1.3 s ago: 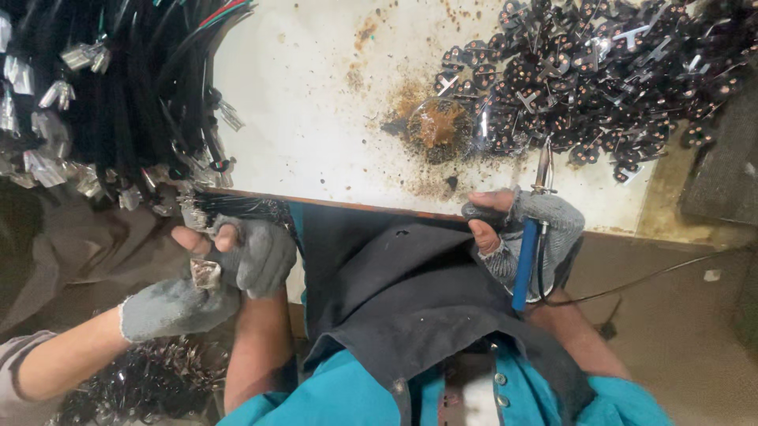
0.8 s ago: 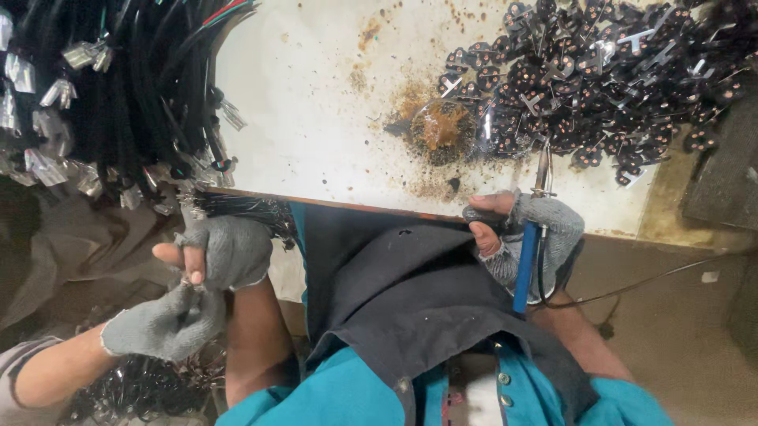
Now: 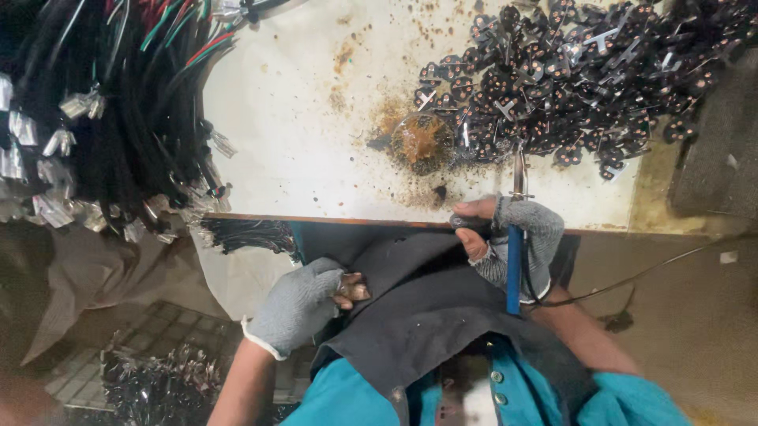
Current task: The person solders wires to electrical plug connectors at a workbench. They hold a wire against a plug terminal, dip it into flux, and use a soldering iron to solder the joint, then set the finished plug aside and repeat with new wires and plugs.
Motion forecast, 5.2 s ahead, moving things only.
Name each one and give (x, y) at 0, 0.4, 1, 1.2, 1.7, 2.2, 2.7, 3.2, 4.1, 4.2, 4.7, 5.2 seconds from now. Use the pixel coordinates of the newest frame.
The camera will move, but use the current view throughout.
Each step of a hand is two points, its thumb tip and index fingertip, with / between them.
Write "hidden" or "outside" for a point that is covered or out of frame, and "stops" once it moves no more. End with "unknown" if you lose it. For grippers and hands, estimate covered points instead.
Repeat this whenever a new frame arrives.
blue-handled soldering iron: (516, 232) (512, 229) (509, 226) (508, 226) (507, 230) (504, 229) (503, 227) (503, 227) (500, 226) (500, 228) (502, 233) (524, 225)
small shiny brownish packet: (352, 286) (313, 293) hidden hidden hidden hidden hidden hidden hidden hidden hidden hidden
left hand: (336, 303)/(353, 281) (311, 302)/(314, 294) (298, 314)/(306, 306) (301, 343)/(311, 339) (308, 364)/(316, 360) (309, 366)/(320, 357) (313, 346)/(318, 335) (302, 327)/(297, 316) (301, 284)/(300, 287) (302, 286)/(299, 283) (355, 147)/(347, 126) unknown
right hand: (457, 224)/(462, 207) (457, 224)/(462, 207) (457, 227)/(460, 209) (458, 230)/(460, 210) (457, 228)/(459, 209) (455, 227)/(457, 209) (454, 226)/(457, 209) (455, 225)/(456, 208) (456, 232)/(456, 216) (457, 236)/(457, 221) (464, 238)/(471, 229) (478, 216)/(482, 205)

